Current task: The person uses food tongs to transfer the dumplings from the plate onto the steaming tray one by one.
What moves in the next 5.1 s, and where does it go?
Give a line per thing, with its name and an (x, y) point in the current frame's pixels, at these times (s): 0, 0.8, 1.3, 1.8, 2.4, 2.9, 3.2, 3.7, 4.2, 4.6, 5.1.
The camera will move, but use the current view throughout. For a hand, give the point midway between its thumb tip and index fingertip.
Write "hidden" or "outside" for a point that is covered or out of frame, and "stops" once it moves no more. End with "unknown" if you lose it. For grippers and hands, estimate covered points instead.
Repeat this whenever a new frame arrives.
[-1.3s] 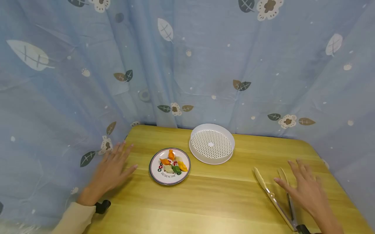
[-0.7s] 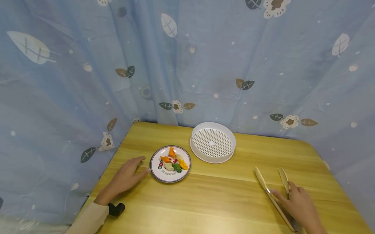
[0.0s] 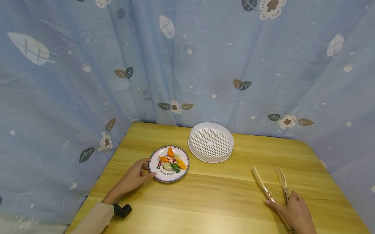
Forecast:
metal tongs with cream tips: (278, 194) (278, 185) (268, 177) (258, 174) (247, 173) (232, 173) (223, 175) (210, 175) (202, 174) (201, 173) (205, 171)
right hand: (279, 200) (277, 193) (269, 184) (259, 180) (246, 182) (233, 181) (224, 183) (211, 181) (205, 180) (202, 177) (207, 176)

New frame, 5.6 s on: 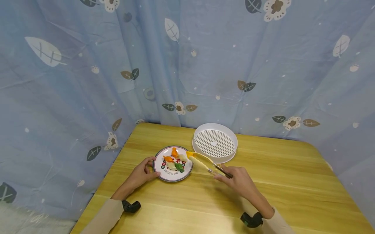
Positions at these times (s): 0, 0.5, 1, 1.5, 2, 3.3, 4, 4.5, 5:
metal tongs with cream tips: (213, 169) (223, 158) (233, 150) (234, 145) (233, 145) (229, 148) (218, 157) (210, 162) (204, 166)
yellow dumpling: (190, 154) (202, 141) (213, 134) (218, 132) (219, 134) stops
right hand: (215, 171) (225, 161) (234, 153) (235, 148) (234, 148) (229, 151) (217, 159) (209, 166) (205, 170)

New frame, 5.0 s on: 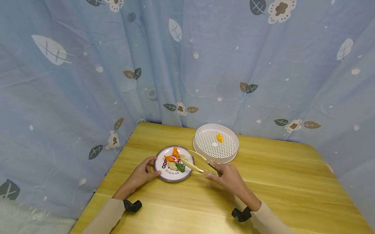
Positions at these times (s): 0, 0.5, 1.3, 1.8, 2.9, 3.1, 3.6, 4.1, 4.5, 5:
metal tongs with cream tips: (205, 166) (202, 166) (202, 166) (206, 165) (223, 154) (226, 153) (229, 151) (230, 148) stops
white dumpling: (184, 157) (184, 157) (185, 158) (187, 154) (206, 140) (209, 140) (214, 140) stops
right hand: (206, 171) (204, 174) (203, 172) (207, 169) (223, 157) (226, 156) (230, 154) (230, 150) stops

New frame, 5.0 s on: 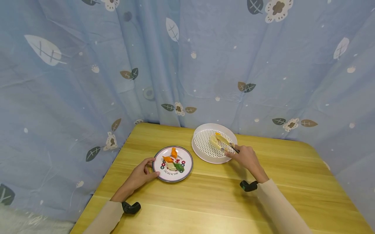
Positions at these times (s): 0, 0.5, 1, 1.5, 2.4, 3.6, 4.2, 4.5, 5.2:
metal tongs with cream tips: (227, 148) (226, 148) (216, 156) (210, 166) (201, 175) (199, 173) (206, 167) (209, 164) (218, 157)
green dumpling: (179, 167) (179, 167) (179, 167) (179, 167) (179, 167) (180, 162) (185, 154) (189, 149) (201, 140)
right hand: (229, 149) (227, 150) (216, 160) (210, 171) (204, 178) (202, 180) (207, 174) (211, 166) (220, 159)

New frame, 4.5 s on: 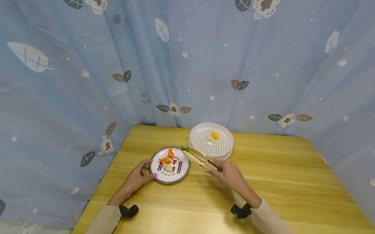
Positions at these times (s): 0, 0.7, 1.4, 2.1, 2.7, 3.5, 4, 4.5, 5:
metal tongs with cream tips: (205, 163) (214, 156) (218, 151) (218, 148) (218, 147) (208, 150) (195, 158) (190, 162) (187, 163)
green dumpling: (185, 149) (197, 140) (203, 137) stops
right hand: (207, 165) (216, 158) (219, 153) (219, 150) (218, 149) (207, 153) (196, 160) (190, 166) (188, 167)

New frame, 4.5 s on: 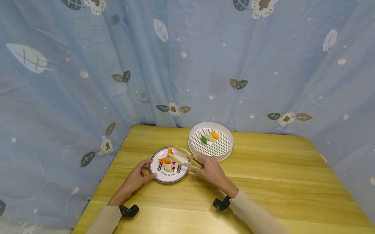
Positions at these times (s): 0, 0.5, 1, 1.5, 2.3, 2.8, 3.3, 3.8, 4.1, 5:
metal tongs with cream tips: (189, 161) (187, 162) (187, 163) (189, 160) (206, 151) (211, 150) (211, 150) (211, 149) (211, 149) (197, 161)
orange dumpling: (171, 152) (171, 152) (171, 152) (173, 148) (188, 138) (197, 136) (198, 139) stops
right hand: (189, 166) (187, 167) (188, 168) (189, 162) (205, 154) (212, 152) (212, 151) (213, 157) (211, 153) (198, 167)

